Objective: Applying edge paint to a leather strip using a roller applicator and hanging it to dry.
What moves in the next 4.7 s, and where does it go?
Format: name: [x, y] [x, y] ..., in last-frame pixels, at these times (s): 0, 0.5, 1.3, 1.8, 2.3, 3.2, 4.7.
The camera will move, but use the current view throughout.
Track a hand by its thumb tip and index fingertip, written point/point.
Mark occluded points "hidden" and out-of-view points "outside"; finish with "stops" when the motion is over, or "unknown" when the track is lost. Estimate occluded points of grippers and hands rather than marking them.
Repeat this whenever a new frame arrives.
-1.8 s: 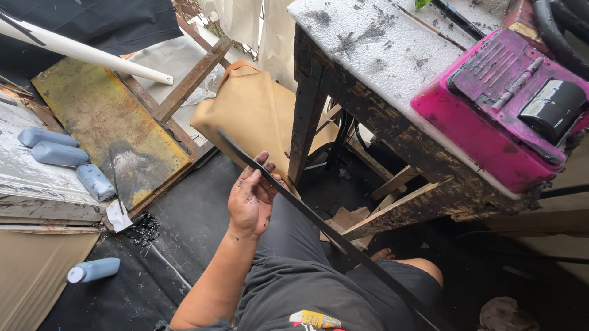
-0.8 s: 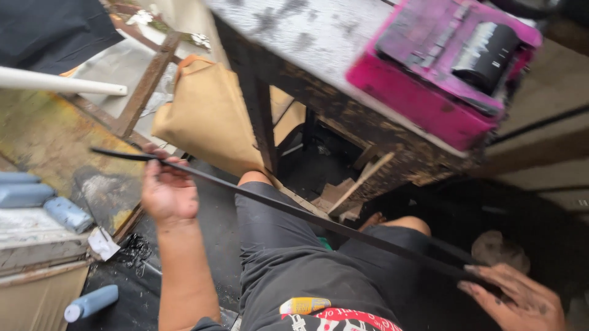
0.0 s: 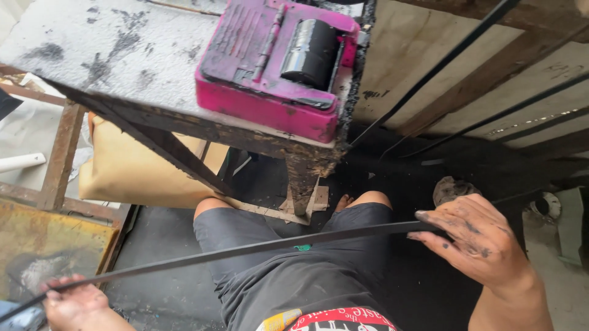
long black leather strip: [294, 242] [332, 246] [361, 226] [324, 249] [323, 240] [369, 209] outside
left hand: [55, 296]/[47, 285] [292, 257]/[294, 221] [313, 242]/[321, 228] [258, 257]/[259, 251] [242, 252]/[241, 247] [342, 232]/[348, 217] outside
right hand: [417, 233]/[421, 218] [364, 250]/[370, 234] [415, 240]/[409, 217] [399, 246]/[401, 236] [407, 237]/[414, 230] [398, 221]/[410, 159] [342, 41]/[329, 20]

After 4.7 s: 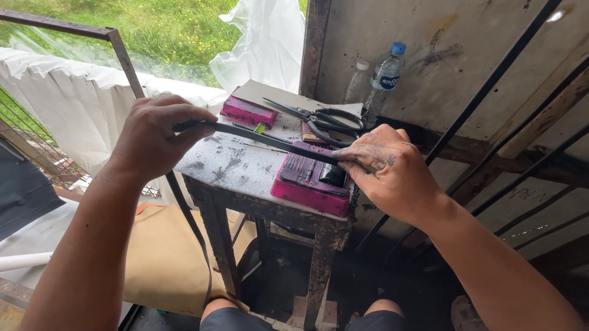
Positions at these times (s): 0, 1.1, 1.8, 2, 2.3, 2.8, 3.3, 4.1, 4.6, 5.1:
long black leather strip: [248, 134] [274, 154] [343, 173] [358, 178] [373, 183] [360, 178] [308, 160] [307, 164] [362, 181] [375, 180]
left hand: [213, 130]/[214, 120] [246, 147]/[243, 140] [301, 162]/[302, 160] [318, 168]/[319, 165] [337, 175]/[338, 168] [349, 176]/[352, 171] [280, 164]/[288, 151] [275, 155]/[274, 149] [327, 173]/[327, 166] [349, 176]/[352, 168]
right hand: [343, 165]/[336, 157] [379, 179]/[369, 176] [437, 199]/[432, 197] [453, 204]/[452, 202] [470, 208]/[470, 206] [390, 180]/[375, 173] [374, 170]/[360, 167] [378, 175]/[359, 174] [429, 194]/[416, 193] [431, 210]/[424, 191]

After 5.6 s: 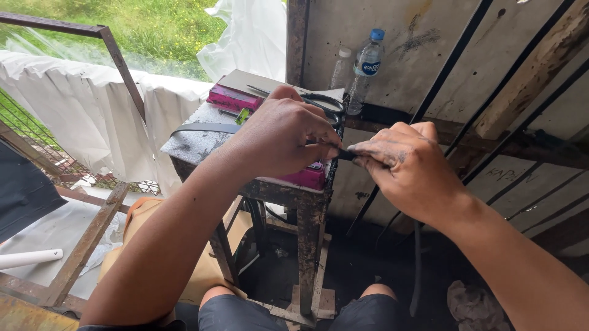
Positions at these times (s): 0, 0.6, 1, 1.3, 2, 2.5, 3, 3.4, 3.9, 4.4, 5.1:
long black leather strip: [345, 154] [303, 147] [302, 136] [294, 136] [332, 152] [359, 161] [377, 173] [372, 166] [306, 145] [290, 139] [347, 156]
left hand: [339, 156]/[342, 148] [262, 138]/[266, 129] [262, 122]/[266, 115] [257, 124]/[260, 119] [294, 144]/[295, 139] [323, 153]/[323, 145] [348, 164]/[351, 158] [355, 161]/[357, 157] [255, 132]/[257, 123] [240, 124]/[239, 119] [301, 147]/[301, 138]
right hand: [361, 159]/[351, 153] [357, 163]/[347, 155] [351, 151]/[337, 141] [344, 153]/[330, 146] [383, 163]/[367, 157] [408, 172]/[396, 165] [422, 191]/[406, 190] [388, 163]/[369, 157] [364, 158]/[350, 152] [341, 149]/[342, 156] [408, 167]/[392, 163]

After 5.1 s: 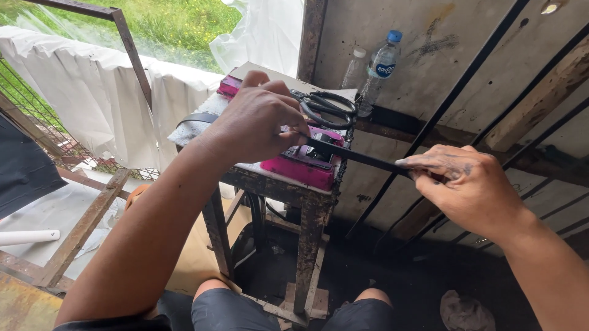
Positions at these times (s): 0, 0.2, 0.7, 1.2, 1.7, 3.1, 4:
long black leather strip: [357, 157] [372, 162] [393, 166] [376, 158] [322, 143] [391, 169] [373, 159]
left hand: [311, 144]/[311, 136] [323, 148]/[324, 141] [342, 146]/[344, 139] [352, 153]/[353, 142] [269, 126]/[263, 114] [335, 149]/[337, 142] [334, 149]/[343, 137]
right hand: [418, 173]/[402, 167] [433, 177]/[418, 172] [447, 179]/[425, 173] [399, 157]/[379, 155] [368, 150]/[365, 149] [440, 183]/[426, 176] [403, 165]/[383, 157]

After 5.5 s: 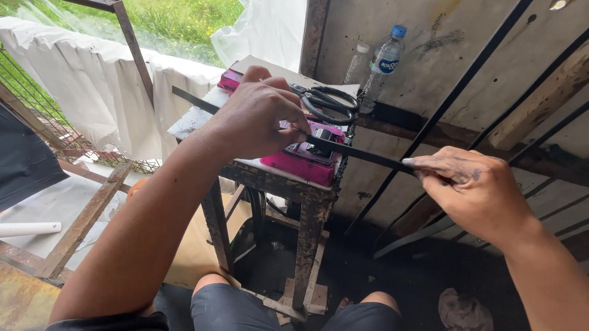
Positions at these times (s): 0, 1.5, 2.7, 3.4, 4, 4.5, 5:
long black leather strip: [373, 158] [377, 152] [339, 145] [392, 165] [417, 175] [424, 164] [380, 158]
left hand: [311, 139]/[312, 133] [312, 132]/[320, 122] [256, 118]/[256, 114] [320, 143]/[321, 137] [349, 141]/[347, 133] [380, 147]/[378, 136] [291, 121]/[298, 111]
right hand: [423, 172]/[412, 167] [411, 161]/[389, 152] [373, 156]/[363, 148] [438, 178]/[428, 170] [457, 191]/[437, 183] [441, 158]/[417, 157] [410, 165]/[395, 161]

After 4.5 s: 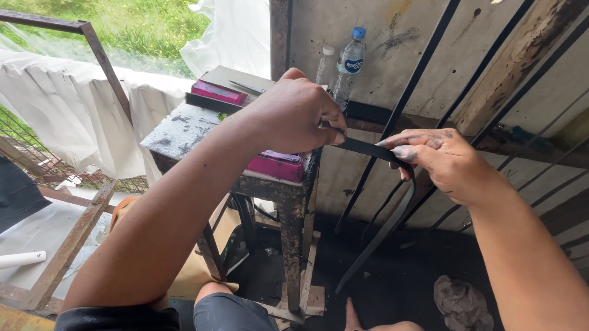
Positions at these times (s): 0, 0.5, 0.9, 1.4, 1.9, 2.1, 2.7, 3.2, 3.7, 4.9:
long black leather strip: [387, 154] [346, 152] [322, 148] [316, 147] [354, 157] [371, 160] [386, 167] [406, 171] [427, 171] outside
left hand: [343, 142]/[342, 132] [257, 124]/[264, 114] [214, 118]/[219, 114] [214, 118]/[218, 110] [262, 132]/[263, 126] [281, 138]/[282, 129] [275, 137]/[275, 133] [299, 147]/[301, 136] [315, 149]/[317, 143] [398, 151]/[397, 144]
right hand: [402, 147]/[382, 149] [374, 157]/[362, 154] [352, 159]/[344, 149] [346, 154]/[338, 149] [392, 166]/[382, 159] [411, 169]/[401, 163] [430, 176]/[423, 170] [461, 182]/[456, 175] [499, 185]/[489, 176] outside

